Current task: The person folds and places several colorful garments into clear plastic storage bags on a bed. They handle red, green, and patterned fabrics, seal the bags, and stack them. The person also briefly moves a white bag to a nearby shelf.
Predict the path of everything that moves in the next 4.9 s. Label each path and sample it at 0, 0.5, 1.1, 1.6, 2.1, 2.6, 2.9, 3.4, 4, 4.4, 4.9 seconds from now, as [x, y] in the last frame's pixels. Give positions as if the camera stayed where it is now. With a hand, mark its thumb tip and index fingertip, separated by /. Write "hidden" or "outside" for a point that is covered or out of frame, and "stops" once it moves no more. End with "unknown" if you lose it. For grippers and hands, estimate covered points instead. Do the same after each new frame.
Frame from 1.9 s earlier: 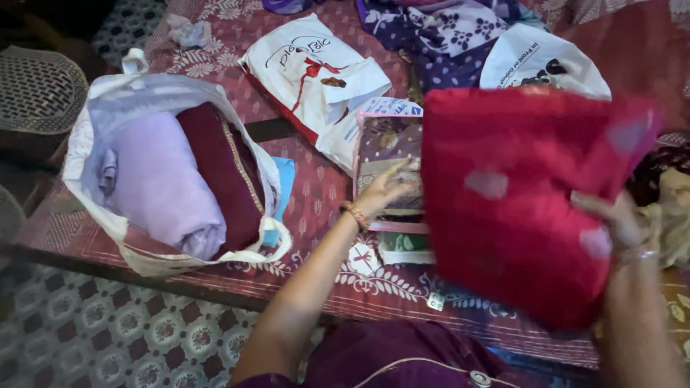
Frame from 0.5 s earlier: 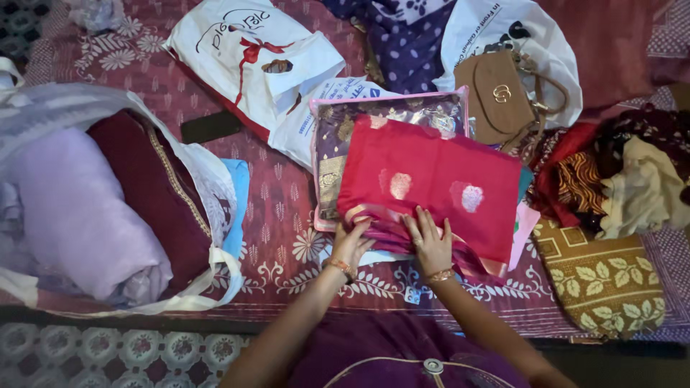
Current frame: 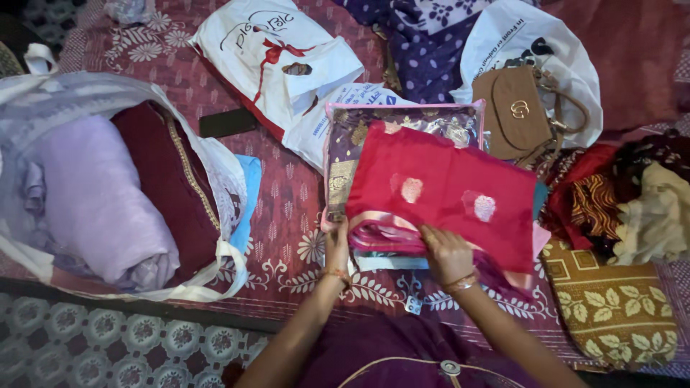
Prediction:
folded red saree with gold motifs: [444, 203] [499, 115] [426, 196] [423, 197] [426, 191] [407, 172] [455, 132] [611, 248] [573, 288] [540, 294] [568, 290]
clear pink-edged zip bag containing a purple saree: [388, 156] [388, 156] [388, 156] [388, 156] [388, 156] [388, 156] [388, 156] [401, 169] [404, 164] [418, 167] [420, 170]
left hand: [342, 221]/[343, 220] [366, 110]/[407, 115] [358, 217]/[358, 212] [365, 225]/[358, 208] [382, 222]/[372, 197] [358, 178]/[354, 156] [361, 167]/[358, 154] [409, 241]/[421, 211] [477, 240]/[487, 232] [484, 243]/[493, 240] [438, 259]/[460, 245]
right hand: [430, 239]/[423, 225] [502, 105]/[482, 97] [419, 243]/[406, 227] [425, 250]/[418, 221] [428, 238]/[419, 207] [429, 216]/[419, 182] [491, 172]/[503, 163] [588, 276]/[592, 254] [640, 311]/[638, 300] [590, 311]/[617, 326] [516, 275]/[531, 257]

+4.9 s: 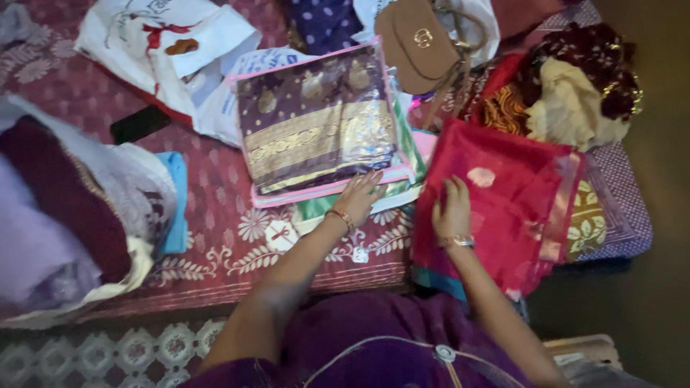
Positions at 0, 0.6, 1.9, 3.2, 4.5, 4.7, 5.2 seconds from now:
clear pink-edged zip bag containing a purple saree: [318, 121] [317, 125] [318, 119] [316, 118] [320, 120] [320, 119] [331, 116]
left hand: [367, 205]/[385, 186] [324, 208]/[336, 186] [383, 182]/[405, 175] [364, 184]/[371, 169] [362, 190]/[359, 192] [341, 193]/[338, 194] [269, 217]/[269, 217]
right hand: [440, 201]/[449, 180] [411, 173]/[422, 171] [400, 181]/[406, 178] [372, 193]/[377, 190] [383, 178]/[378, 171] [387, 176]/[384, 173] [410, 153]/[408, 151]

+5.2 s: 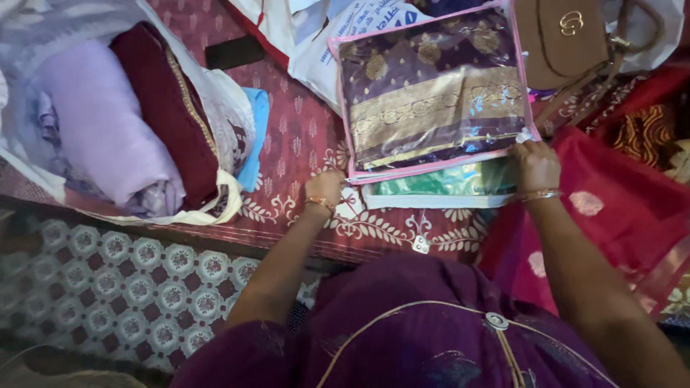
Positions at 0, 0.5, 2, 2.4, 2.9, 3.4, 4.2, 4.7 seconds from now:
folded red saree with gold motifs: [598, 221] [597, 244] [622, 253] [635, 208] [429, 143] [429, 143] [419, 140] [410, 140]
clear pink-edged zip bag containing a purple saree: [433, 92] [427, 92] [407, 83] stops
left hand: [342, 182]/[341, 181] [396, 193]/[405, 179] [581, 245]/[565, 223] [571, 225]/[569, 186] [372, 160]/[358, 137] [383, 166]/[358, 132] [321, 101]/[318, 72] [321, 98]/[317, 62]
right hand: [514, 156]/[512, 153] [482, 220]/[507, 198] [591, 271]/[635, 261] [581, 245]/[628, 218] [452, 211]/[477, 190] [454, 178]/[480, 167] [431, 155]/[474, 145] [422, 143]/[442, 136]

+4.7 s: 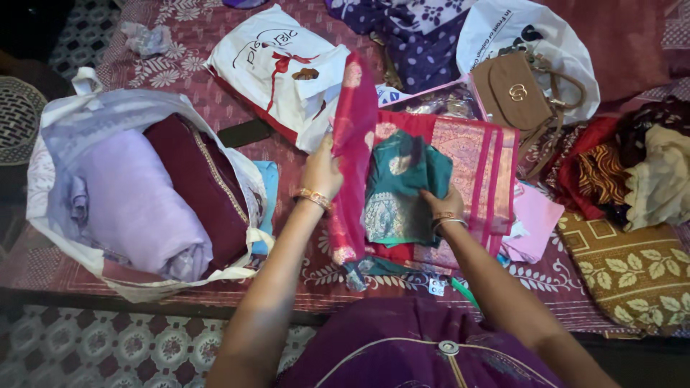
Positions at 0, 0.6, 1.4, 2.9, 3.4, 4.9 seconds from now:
folded red saree with gold motifs: [420, 183] [430, 175] [444, 190] [438, 185] [443, 184] [577, 260]
clear pink-edged zip bag containing a purple saree: [433, 103] [433, 103] [433, 103] [433, 103] [433, 103] [449, 147]
left hand: [336, 159]/[332, 131] [469, 186]/[468, 151] [419, 215]/[409, 193] [406, 202]/[416, 199] [383, 219]/[370, 182] [404, 212]/[419, 193]
right hand: [420, 192]/[436, 185] [499, 183]/[484, 177] [486, 202]/[500, 206] [482, 212]/[466, 208] [473, 209]/[475, 203] [585, 286]/[601, 279]

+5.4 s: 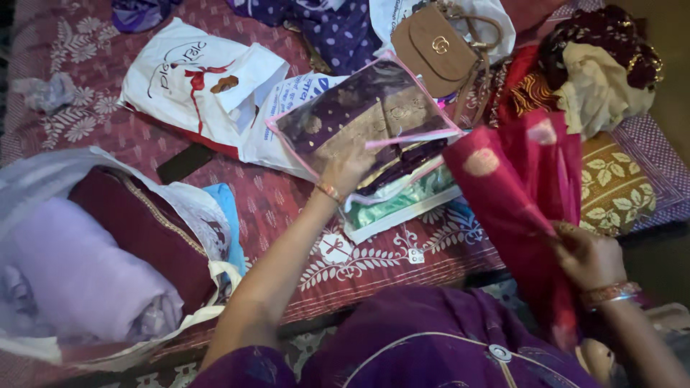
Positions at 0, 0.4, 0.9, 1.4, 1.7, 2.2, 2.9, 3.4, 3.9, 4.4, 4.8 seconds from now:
folded red saree with gold motifs: [523, 210] [471, 217] [438, 202] [433, 170] [436, 164] [422, 164] [380, 133] [370, 140] [375, 135] stops
clear pink-edged zip bag containing a purple saree: [364, 127] [361, 120] [353, 124] [358, 136] [363, 138] [371, 135] [368, 126] [365, 127] [358, 133] [356, 131] [364, 142]
teal blouse with gold border: hidden hidden hidden hidden hidden [448, 232] [343, 177] [346, 170] [336, 169] [340, 170] [321, 170]
left hand: [366, 157]/[374, 138] [365, 134]/[372, 99] [368, 144]/[377, 99] [400, 184]/[413, 138] [404, 201]/[419, 156] [398, 196]/[415, 147] [383, 203]/[392, 164] [387, 206]/[395, 165] [383, 205]/[394, 173] [358, 203]/[344, 176] [359, 211]/[346, 187]
right hand: [550, 243]/[552, 224] [508, 236]/[494, 221] [464, 218]/[448, 212] [446, 173]/[446, 167] [426, 178]/[429, 172] [419, 130]/[411, 127] [328, 122]/[330, 121] [350, 106]/[344, 88] [326, 161]/[303, 150] [319, 163]/[302, 156] [300, 142]/[292, 133]

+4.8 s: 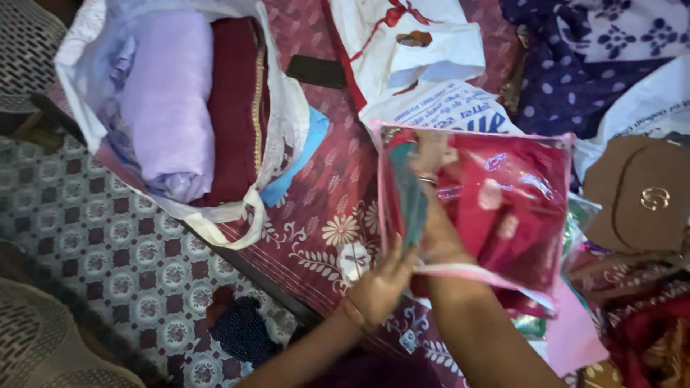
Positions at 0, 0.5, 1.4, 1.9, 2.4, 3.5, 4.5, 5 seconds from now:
folded red saree with gold motifs: [485, 210] [467, 214] [473, 213] [470, 218] [508, 279] [371, 342] [361, 337] [427, 367]
clear pink-edged zip bag containing a purple saree: [472, 213] [469, 210] [468, 207] [466, 210] [501, 275] [400, 367] [390, 358] [405, 353]
teal blouse with gold border: [410, 196] [409, 208] [394, 198] [398, 193] hidden hidden hidden hidden
left hand: [403, 276]/[416, 247] [393, 278]/[401, 238] [375, 257]/[357, 225] [383, 241]/[372, 218] [367, 187]/[371, 161] [328, 270]/[332, 259] [315, 258]/[318, 252] [314, 258]/[318, 246]
right hand: [419, 146]/[420, 132] [511, 195]/[543, 180] [416, 252]/[417, 234] [552, 280]/[570, 273] [686, 380]/[689, 377] [344, 303]/[341, 289] [310, 282]/[326, 257] [335, 316]/[330, 300]

